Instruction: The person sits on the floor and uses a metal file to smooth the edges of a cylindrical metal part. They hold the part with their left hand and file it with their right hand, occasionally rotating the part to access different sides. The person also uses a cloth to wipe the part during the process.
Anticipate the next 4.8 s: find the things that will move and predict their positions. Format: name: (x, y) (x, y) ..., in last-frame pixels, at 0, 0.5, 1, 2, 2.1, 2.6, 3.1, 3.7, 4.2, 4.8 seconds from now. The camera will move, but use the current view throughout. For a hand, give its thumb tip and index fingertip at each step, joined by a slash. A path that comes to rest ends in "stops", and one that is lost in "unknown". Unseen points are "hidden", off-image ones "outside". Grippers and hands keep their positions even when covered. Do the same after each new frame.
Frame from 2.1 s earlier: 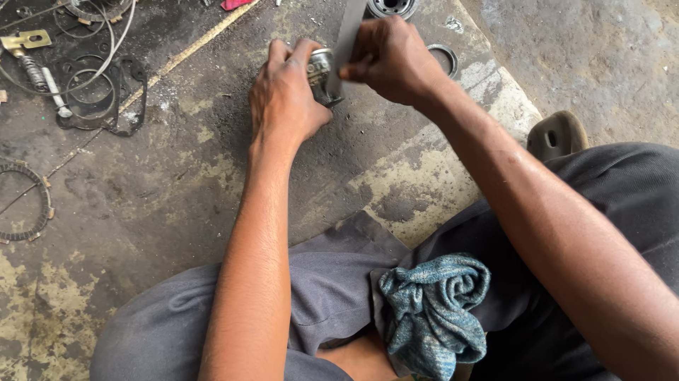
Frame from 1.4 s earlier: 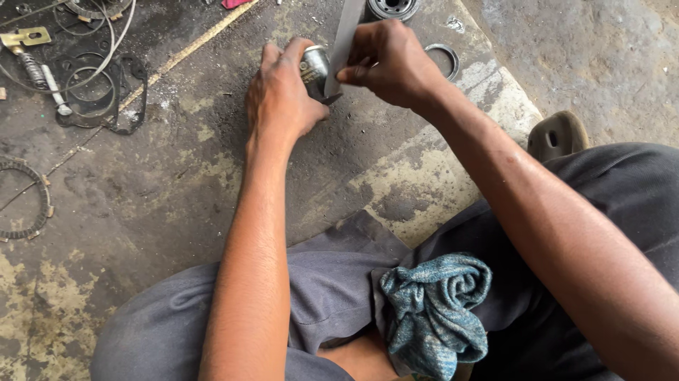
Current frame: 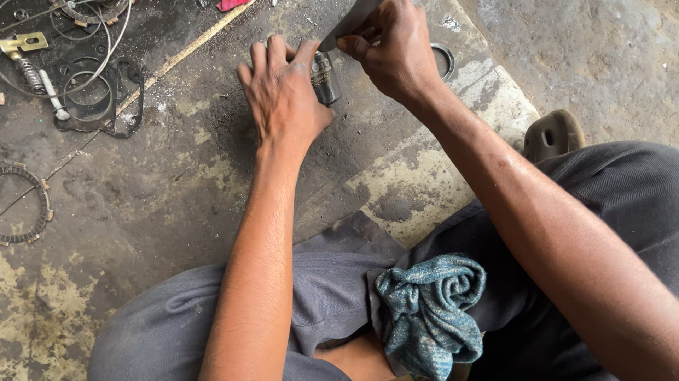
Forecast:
flat gray metal file blade: (354, 18) (352, 26) (353, 28) (350, 30) (350, 30) (355, 24) (356, 28) (346, 29) (350, 28) (351, 32)
right hand: (340, 39)/(343, 34) (348, 67)/(348, 59) (352, 53)/(349, 45) (343, 66)/(345, 54) (346, 66)/(348, 56) (354, 39)/(358, 31) (351, 47)/(354, 41) (342, 54)/(344, 46) (344, 56)/(349, 47) (345, 72)/(348, 65)

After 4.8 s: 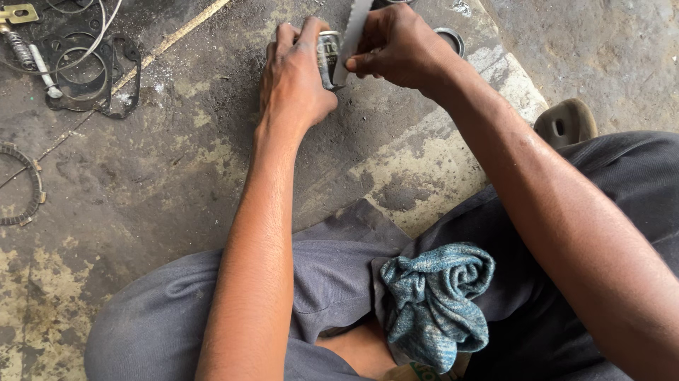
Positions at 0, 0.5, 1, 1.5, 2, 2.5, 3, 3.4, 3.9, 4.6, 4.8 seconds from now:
flat gray metal file blade: (358, 19) (362, 17) (357, 22) (352, 17) (369, 8) outside (387, 1) outside outside (416, 1) (418, 2)
left hand: (326, 101)/(321, 31) (324, 100)/(318, 28) (324, 99)/(316, 27) (322, 97)/(312, 27) (329, 83)/(315, 25) (329, 92)/(323, 32) (325, 92)/(320, 32) (328, 93)/(318, 33) (335, 92)/(322, 33) (331, 88)/(326, 36) (333, 94)/(326, 36)
right hand: (351, 60)/(354, 53) (351, 49)/(353, 42) (352, 54)/(354, 48) (349, 44)/(350, 43) (362, 26)/(362, 17) (369, 10)/(370, 3) (380, 7)/outside (374, 12)/(379, 11) (378, 15)/(386, 7) (380, 20)/(383, 20) (383, 18)/(384, 21)

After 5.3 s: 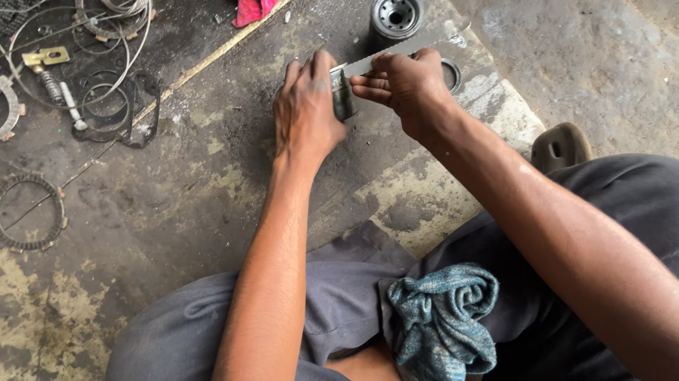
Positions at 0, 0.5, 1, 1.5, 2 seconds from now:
flat gray metal file blade: (408, 49) (414, 51) (397, 36) (377, 22) (362, 31)
right hand: (384, 58)/(390, 60) (386, 60)/(395, 62) (377, 47)/(388, 50) (371, 42)/(375, 30) (364, 49)/(365, 45)

